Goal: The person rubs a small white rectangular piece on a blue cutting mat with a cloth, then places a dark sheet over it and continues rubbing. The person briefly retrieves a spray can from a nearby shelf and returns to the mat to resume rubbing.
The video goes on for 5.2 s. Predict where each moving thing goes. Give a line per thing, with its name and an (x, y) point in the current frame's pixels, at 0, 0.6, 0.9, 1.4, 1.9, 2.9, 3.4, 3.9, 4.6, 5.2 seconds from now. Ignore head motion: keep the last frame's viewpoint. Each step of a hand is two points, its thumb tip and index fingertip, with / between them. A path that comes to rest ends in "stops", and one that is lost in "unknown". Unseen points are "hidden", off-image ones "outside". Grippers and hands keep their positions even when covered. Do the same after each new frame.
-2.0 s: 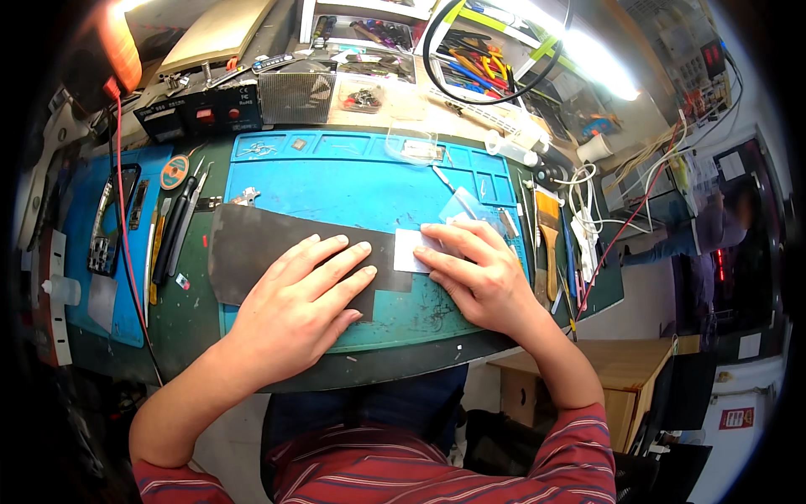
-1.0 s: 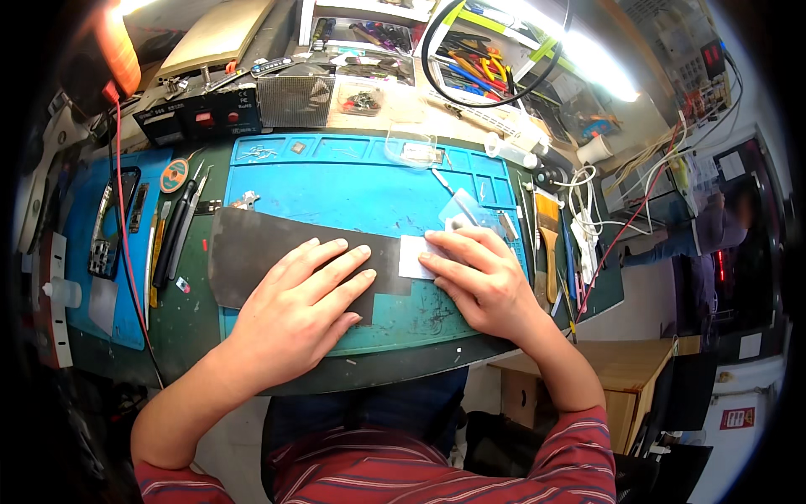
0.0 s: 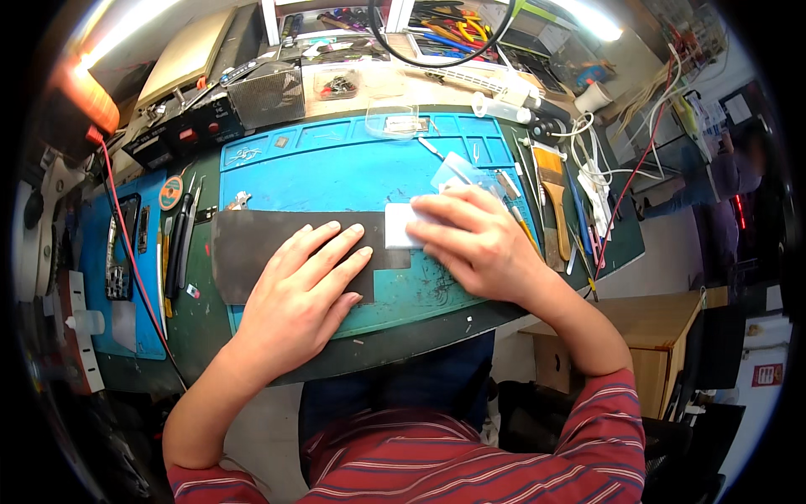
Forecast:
small silvery-white rectangular plate: (412, 226) (419, 242) (416, 242) (414, 240) (409, 244) (410, 243) (412, 245) (411, 251) (410, 247) (414, 235)
right hand: (432, 251)/(417, 229) (433, 260)/(419, 241) (435, 264)/(421, 244) (434, 262)/(418, 241) (429, 265)/(416, 242) (429, 265)/(417, 245) (433, 266)/(420, 248) (430, 275)/(413, 254) (427, 270)/(411, 248) (430, 258)/(416, 239)

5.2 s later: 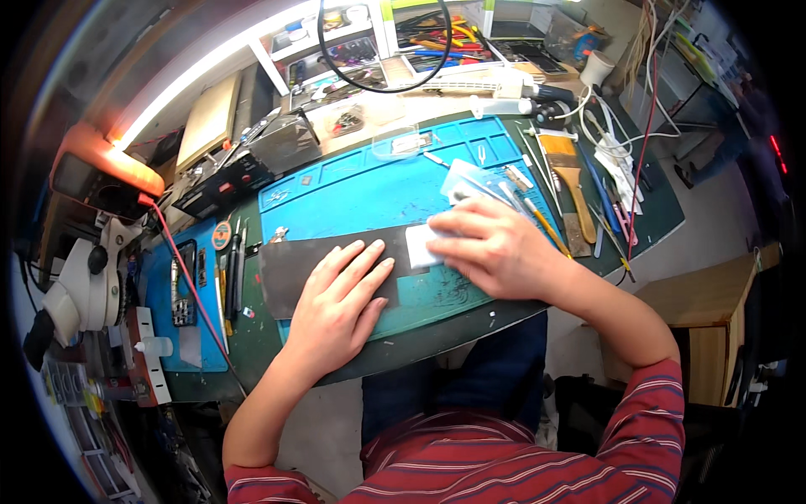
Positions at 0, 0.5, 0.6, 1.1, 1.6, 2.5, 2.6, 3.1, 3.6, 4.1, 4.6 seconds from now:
small silvery-white rectangular plate: (431, 243) (431, 238) (432, 258) (432, 284) (417, 343) (424, 345) (426, 341) (428, 331) (424, 335) (421, 334) (444, 377)
left hand: (376, 304)/(387, 264) (376, 304)/(385, 264) (376, 305)/(384, 266) (371, 287)/(376, 257) (363, 328)/(371, 324) (378, 357)/(384, 358) (378, 356)/(385, 356) (387, 363)/(394, 341) (371, 334)/(382, 335) (386, 339)/(390, 329) (406, 391)/(417, 374)
right hand: (451, 262)/(433, 247) (449, 263)/(430, 246) (452, 278)/(430, 262) (464, 261)/(406, 276) (439, 310)/(389, 332) (449, 332)/(418, 345) (448, 329)/(418, 338) (454, 320)/(422, 330) (445, 334)/(414, 330) (444, 340)/(415, 320) (457, 380)/(429, 363)

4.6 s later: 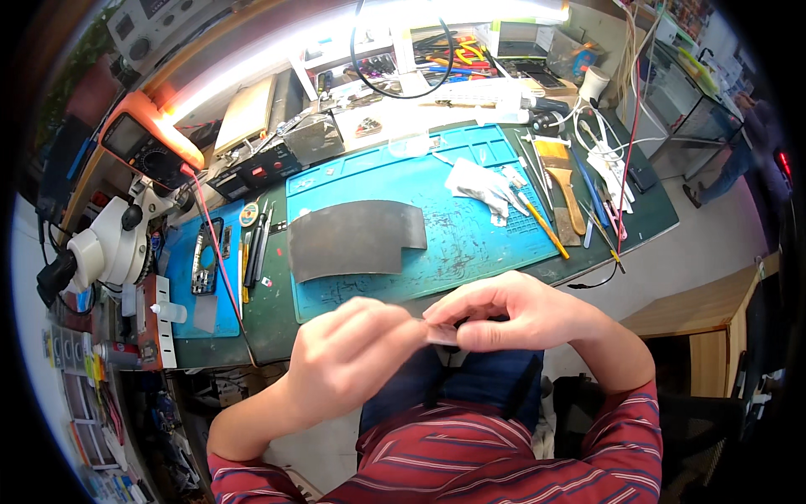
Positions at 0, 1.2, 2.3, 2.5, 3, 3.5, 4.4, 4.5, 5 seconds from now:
small silvery-white rectangular plate: (441, 335) (438, 224) (443, 230) (447, 244) (451, 241) (454, 236) (455, 237) (452, 235) (440, 226)
left hand: (406, 346)/(416, 324) (394, 304)/(404, 262) unknown
right hand: (452, 337)/(429, 327) (454, 258)/(426, 224) (458, 260)/(432, 228) (463, 274)/(433, 243) (468, 273)/(437, 238) (471, 268)/(441, 233) (469, 268)/(444, 234) (466, 268)/(439, 237) (461, 262)/(435, 234)

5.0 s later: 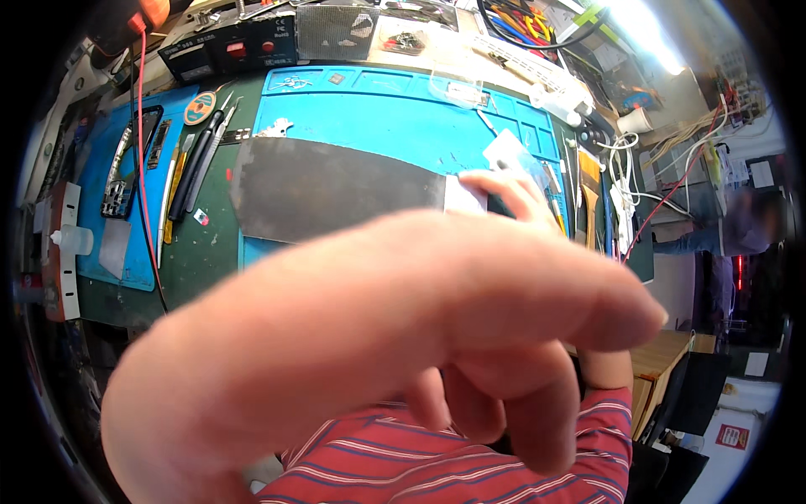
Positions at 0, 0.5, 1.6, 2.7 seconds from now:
small silvery-white rectangular plate: (463, 202) (472, 218) (472, 191) (470, 221)
left hand: outside/(468, 313) (380, 253)/(407, 215) stops
right hand: (471, 252)/(456, 209) (476, 259)/(463, 211) (471, 232)/(463, 184) (475, 263)/(458, 215)

